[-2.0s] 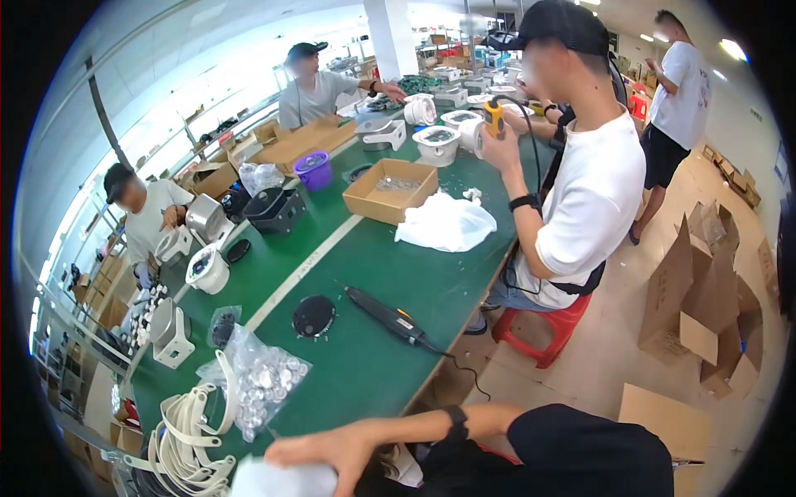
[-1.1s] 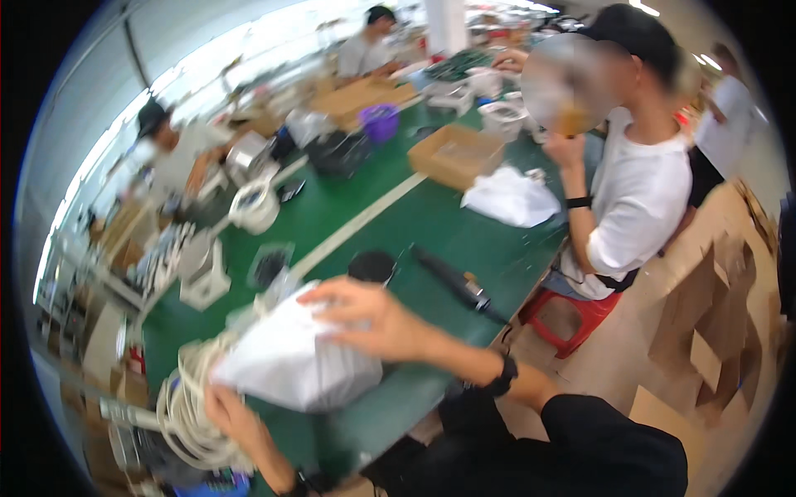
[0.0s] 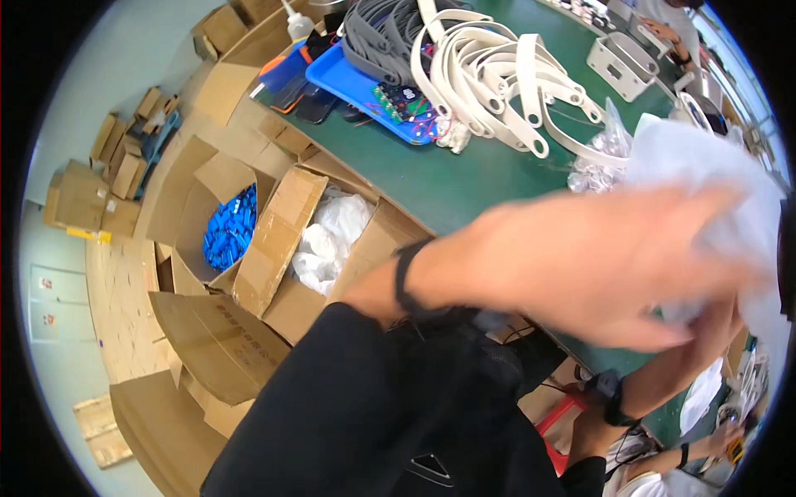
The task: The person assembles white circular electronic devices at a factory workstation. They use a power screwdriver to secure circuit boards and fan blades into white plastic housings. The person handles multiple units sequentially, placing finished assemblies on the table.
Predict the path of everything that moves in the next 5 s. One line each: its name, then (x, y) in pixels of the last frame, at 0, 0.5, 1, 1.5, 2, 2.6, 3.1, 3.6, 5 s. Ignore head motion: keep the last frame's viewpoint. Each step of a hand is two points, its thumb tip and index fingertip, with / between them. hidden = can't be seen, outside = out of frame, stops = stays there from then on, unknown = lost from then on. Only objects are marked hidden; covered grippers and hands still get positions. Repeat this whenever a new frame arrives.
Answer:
white protective bag: (703, 180) (342, 218) (346, 229) stops
silver fan with white stand: (652, 254) (652, 254) (652, 254) (652, 254) (652, 249) (632, 234) (629, 237) (633, 230) (612, 212)
cream curved handle strap: hidden (654, 251) (654, 251) (654, 251) (654, 251) (631, 241) (621, 231) (625, 248) (730, 248)
left hand: (677, 321)/(735, 288) (320, 255)/(316, 244) (350, 212)/(347, 208) (348, 216)/(347, 215) (559, 207)/(569, 187) (585, 184)/(587, 179) (580, 173)/(589, 142) (590, 209)/(606, 153) (585, 165)/(626, 132)
right hand: (694, 239)/(717, 210) (462, 336)/(452, 305) (697, 380)/(654, 393) (701, 278)/(729, 267) (671, 284)/(682, 266) (649, 281)/(666, 271) (636, 285)/(650, 277) (638, 283)/(651, 266) (694, 258)/(677, 263)

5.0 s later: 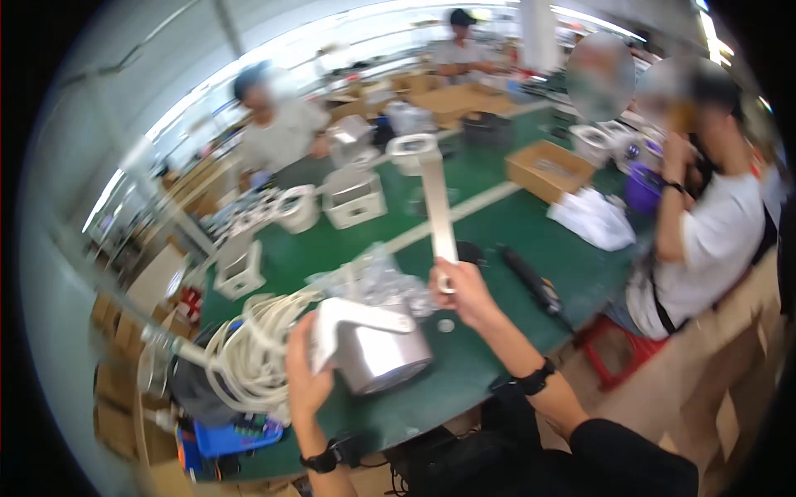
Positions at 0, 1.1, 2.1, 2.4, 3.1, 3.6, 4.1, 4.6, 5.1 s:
silver fan with white stand: (371, 344) (294, 232) (259, 205) (270, 197) (238, 182) hidden hidden hidden hidden
cream curved handle strap: (438, 211) (445, 289) (454, 302) (454, 302) (454, 302) (456, 301) (477, 282) stops
white round housing with circuit board: (296, 209) (296, 209) (296, 209) (296, 209) (296, 209) (312, 192) (314, 167) (416, 415) (482, 347)
left hand: (327, 356)/(312, 315) (262, 266)/(254, 267) (267, 242)/(271, 244) (262, 184)/(262, 181) (249, 202)/(250, 209) (287, 205)/(285, 204) (271, 172)/(270, 173) (370, 448)/(336, 411) (396, 382)/(391, 369)
right hand: (438, 258)/(436, 280) (500, 316)/(497, 293) (558, 244)/(560, 183) (585, 220)/(590, 179) (600, 185)/(594, 166) (505, 361)/(493, 349) (554, 332)/(541, 323) (540, 324)/(556, 301) (567, 296)/(572, 275)

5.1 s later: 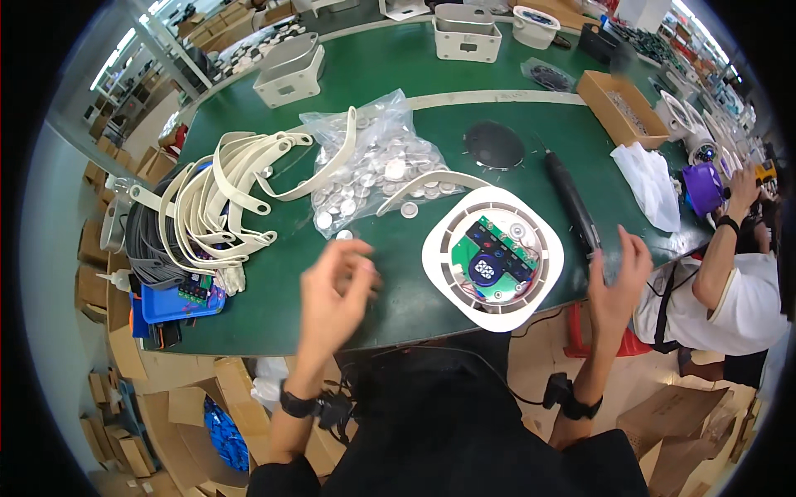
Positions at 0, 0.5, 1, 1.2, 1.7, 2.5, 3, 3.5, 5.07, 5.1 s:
cream curved handle strap: (453, 176) (453, 176) (453, 176) (453, 176) (453, 176) (453, 176) (453, 176) (453, 176) (524, 195) (526, 195)
cream curved handle strap: (333, 166) (333, 166) (292, 197) (313, 136) (261, 144) (238, 161) hidden hidden hidden hidden
white round housing with circuit board: (493, 258) (478, 258) (482, 262) (485, 261) (486, 267) (485, 266) (478, 269) (481, 271) (381, 289) (381, 289)
small silver cap: hidden hidden hidden hidden (305, 179) (292, 173) (287, 170) (346, 166) hidden hidden
left hand: (369, 264)/(368, 245) (418, 219)/(417, 212) (362, 133)/(365, 108) (318, 142)/(302, 99) (255, 170)/(251, 163) (300, 192)/(298, 174) (290, 179)/(289, 170) (337, 172)/(344, 164) (443, 236)/(444, 224) (444, 235)/(445, 223)
right hand: (609, 247)/(625, 227) (495, 313)/(504, 241) (501, 310)/(505, 245) (504, 307)/(514, 242) (567, 248)/(563, 231) (553, 264)/(551, 255) (523, 272)/(535, 258) (520, 272)/(534, 256) (560, 249)/(563, 226) (563, 245)/(566, 220)

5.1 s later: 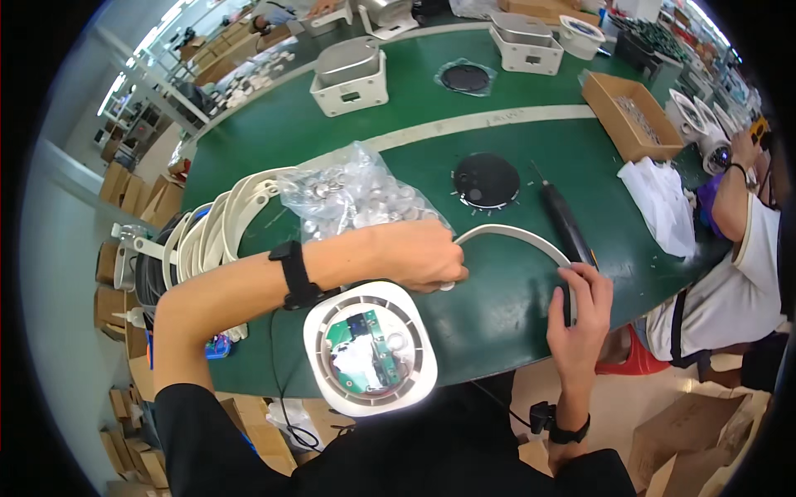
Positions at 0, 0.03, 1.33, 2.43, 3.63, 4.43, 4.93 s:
cream curved handle strap: (522, 235) (525, 235) (247, 208) (241, 229) stops
white round housing with circuit board: (369, 348) (369, 348) (369, 348) (369, 348) (420, 289) stops
black power screwdriver: (567, 226) (567, 226) (566, 238) (607, 236) (381, 174) (366, 179) (334, 161)
left hand: (436, 285)/(437, 271) (436, 284)/(437, 270) (224, 216)/(220, 187) (460, 337)/(496, 249) (409, 315)/(391, 217) (416, 309)/(393, 215) (415, 303)/(404, 215)
right hand: (559, 296)/(562, 273) (562, 291)/(565, 266) (562, 284)/(588, 255) (584, 206)/(589, 153) (451, 38)/(390, 59) (407, 36)/(351, 71) (339, 91)/(316, 115)

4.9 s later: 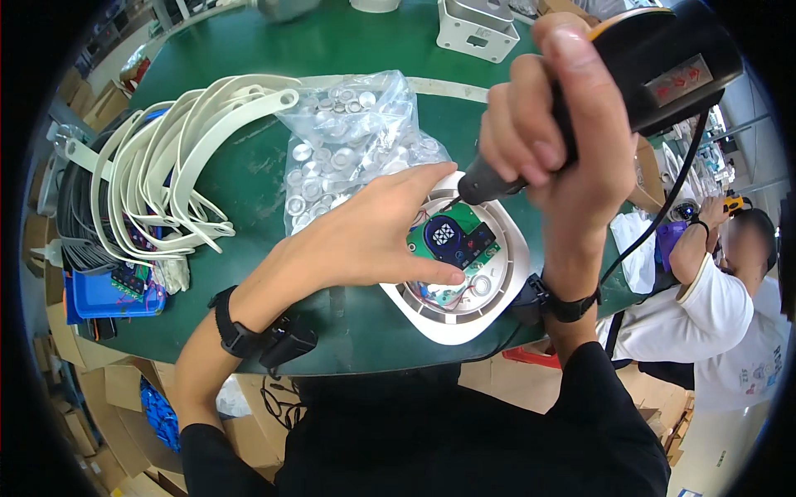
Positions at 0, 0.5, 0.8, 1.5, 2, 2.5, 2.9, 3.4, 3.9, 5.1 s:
white round housing with circuit board: (455, 257) (448, 255) (444, 254) (454, 253) (436, 253) (467, 241) (475, 235) (477, 246) (474, 265) (490, 259)
black power screwdriver: (591, 106) (595, 99) (627, 116) (705, 181) (695, 218) (646, 259) (648, 269) (632, 333) (636, 328) (628, 255)
left hand: (450, 273)/(451, 171) (432, 233)/(449, 168) (417, 218)/(431, 195) (440, 304)/(479, 234) (428, 315)/(448, 233) (454, 279)/(483, 187) (485, 281)/(509, 256) (650, 147)/(649, 130) (440, 311)/(503, 215) (486, 281)/(506, 207)
right hand: (583, 34)/(528, 28) (593, 27)/(547, 19) (674, 48)/(638, 37) (711, 153)/(705, 158) (723, 215)/(713, 205) (711, 241)/(689, 213) (732, 266)/(713, 238) (659, 323)/(654, 313) (675, 317)/(664, 300) (720, 235)/(680, 184)

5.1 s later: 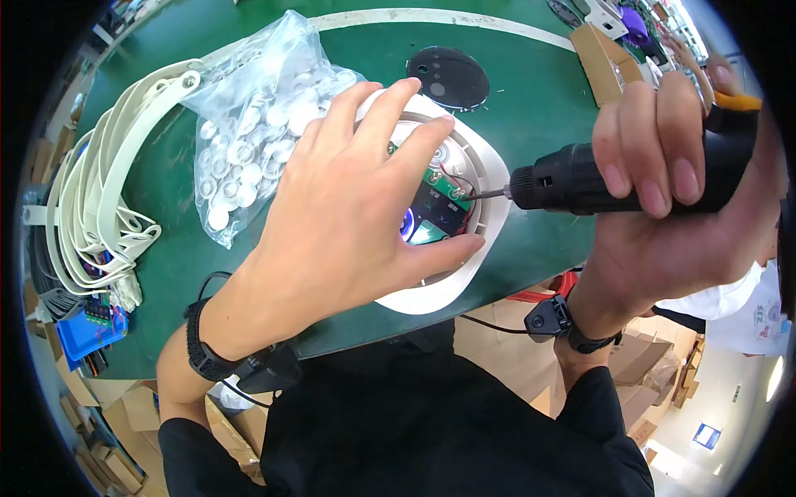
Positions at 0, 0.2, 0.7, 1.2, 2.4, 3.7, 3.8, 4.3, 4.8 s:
white round housing with circuit board: (432, 203) (430, 204) (433, 204) (428, 206) (401, 210) (389, 203) (390, 205) (401, 202) (423, 193)
black power screwdriver: (641, 174) (641, 172) (664, 121) (735, 154) (589, 218) (561, 179) (560, 177) (567, 142) (568, 140)
left hand: (440, 232)/(446, 128) (440, 232)/(443, 128) (450, 228)/(446, 127) (445, 225)/(450, 143) (620, 57)/(617, 43) (323, 237)/(416, 175) (326, 243)/(416, 178) (330, 233)/(424, 163) (354, 201)/(472, 147)

